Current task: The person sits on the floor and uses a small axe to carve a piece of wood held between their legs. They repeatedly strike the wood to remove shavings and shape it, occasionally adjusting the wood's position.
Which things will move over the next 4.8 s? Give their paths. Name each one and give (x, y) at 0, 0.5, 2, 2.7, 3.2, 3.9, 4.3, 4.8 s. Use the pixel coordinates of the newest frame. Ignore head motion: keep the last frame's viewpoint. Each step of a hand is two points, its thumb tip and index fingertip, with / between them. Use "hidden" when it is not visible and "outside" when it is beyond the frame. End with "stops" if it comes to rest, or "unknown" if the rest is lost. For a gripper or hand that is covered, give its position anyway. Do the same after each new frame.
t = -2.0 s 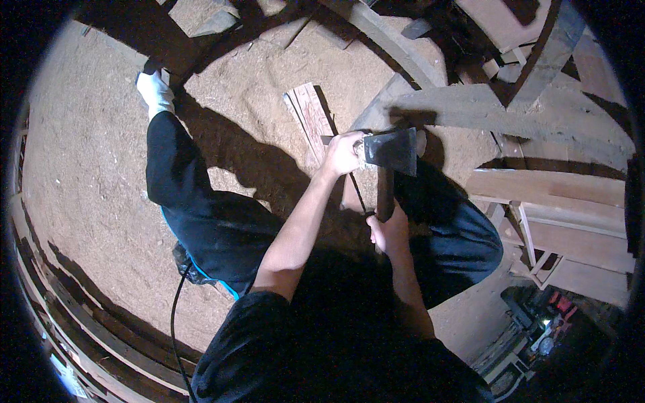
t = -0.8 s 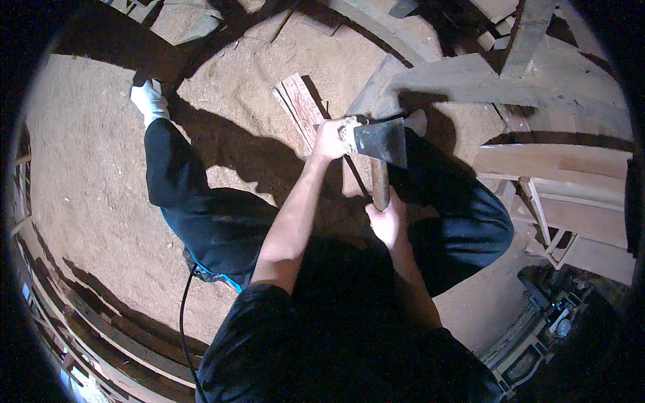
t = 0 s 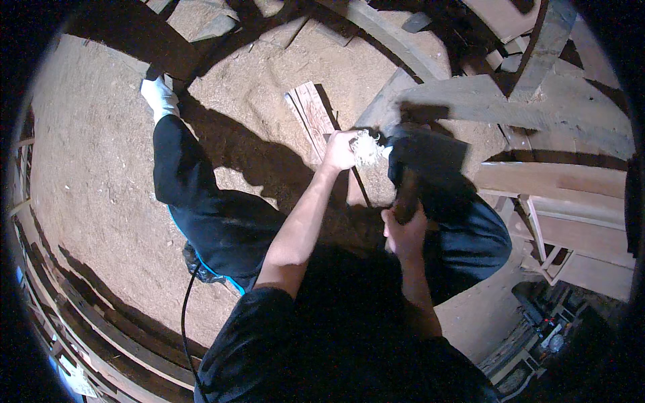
small axe with wooden handle: (418, 171) (392, 168) (401, 172) (400, 166) (388, 166) (386, 170) (395, 164) (391, 170)
left hand: (369, 150)/(368, 141) (368, 152)/(368, 142) (362, 160)/(375, 151) (370, 158)/(375, 146) (381, 151)/(377, 134) stops
right hand: (385, 212)/(396, 200) (375, 216)/(383, 200) (379, 226)/(387, 214) (380, 220)/(390, 203) (380, 219)/(388, 208) (376, 228)/(384, 218) (382, 222)/(389, 210) (379, 231)/(386, 219)

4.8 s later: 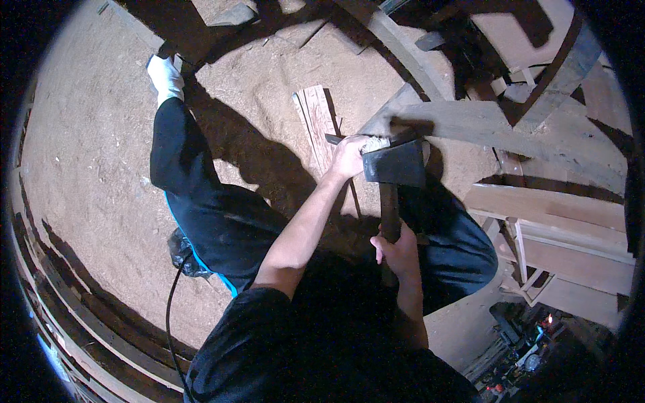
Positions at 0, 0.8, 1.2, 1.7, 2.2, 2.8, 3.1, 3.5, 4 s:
small axe with wooden handle: (391, 181) (404, 183) (396, 178) (396, 172) (391, 168) (408, 177) (392, 179) stops
left hand: (376, 155)/(380, 143) (374, 149)/(377, 140) (371, 163)/(371, 151) (375, 156)/(371, 148) (373, 154)/(368, 147) (371, 154)/(368, 149) (372, 161)/(365, 156) stops
right hand: (373, 240)/(381, 229) (377, 239)/(386, 228) (374, 229)/(382, 222) (374, 225)/(382, 217) (371, 224)/(379, 215) (383, 219)/(396, 204) (372, 226)/(385, 207) stops

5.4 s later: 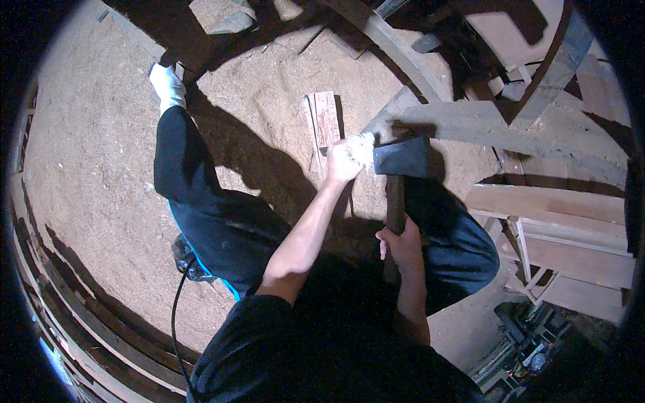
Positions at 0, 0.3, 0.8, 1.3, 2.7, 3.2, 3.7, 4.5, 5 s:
small axe with wooden handle: (398, 176) (395, 190) (390, 194) (389, 187) (424, 199) (391, 185) (428, 196) (399, 187) (411, 188)
chisel with frayed wooden handle: (350, 150) (323, 134) (341, 140) (350, 148) (361, 160) (357, 160) (360, 159) (362, 160) (370, 159)
pale reddish piece of wood: (326, 137) (324, 138) (342, 141) stops
left hand: (364, 148)/(364, 145) (338, 130)/(338, 124) (356, 142)/(358, 135) (370, 152)/(366, 146) (379, 169)/(376, 164) (373, 171)/(367, 164) (379, 169)/(373, 164) (379, 174)/(377, 165) (383, 170)/(385, 156)
right hand: (379, 233)/(386, 223) (379, 244)/(386, 234) (376, 248)/(383, 237) (375, 239)/(381, 228) (385, 238)/(394, 231) (374, 229)/(390, 210) (389, 231)/(400, 224) (374, 235)/(383, 227) (384, 231)/(393, 225)

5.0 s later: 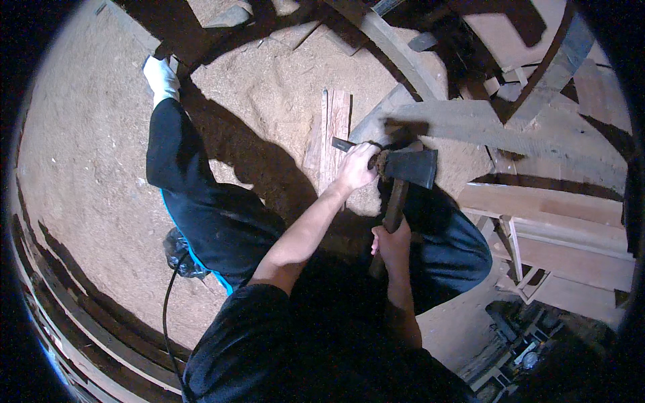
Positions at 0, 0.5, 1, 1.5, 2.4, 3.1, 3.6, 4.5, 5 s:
small axe with wooden handle: (403, 184) (395, 185) (391, 179) (391, 180) (397, 186) (388, 180) (390, 182) (397, 166) (398, 176)
left hand: (374, 166)/(377, 152) (369, 166)/(371, 160) (372, 167)/(373, 154) (365, 166)/(366, 160) (368, 169)/(367, 162) (369, 167)/(366, 160) (367, 168)/(367, 162) (369, 158)/(372, 150) (373, 163)/(373, 155)
right hand: (375, 228)/(385, 221) (369, 233)/(381, 218) (373, 228)/(382, 220) (371, 231)/(380, 222) (372, 227)/(383, 220) (370, 225)/(381, 212) (364, 227)/(377, 216) (371, 213)/(383, 203) (373, 227)/(383, 215)

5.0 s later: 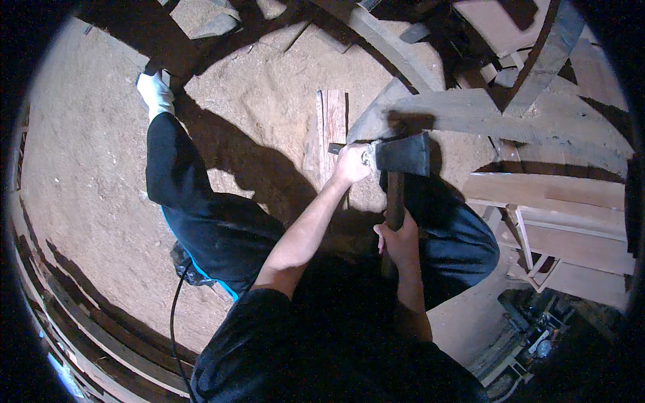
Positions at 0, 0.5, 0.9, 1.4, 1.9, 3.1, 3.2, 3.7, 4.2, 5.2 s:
small axe with wooden handle: (399, 172) (395, 175) (452, 187) (400, 180) (440, 186) (391, 184) (393, 180) (394, 177) (395, 185) (392, 170)
right hand: (376, 226)/(386, 213) (376, 226)/(385, 217) (390, 221)/(404, 210) (376, 228)/(384, 217) (392, 230)/(403, 220) (373, 236)/(381, 225) (375, 233)/(382, 223) (378, 232)/(387, 221) (370, 224)/(380, 214) (373, 218)/(390, 199)

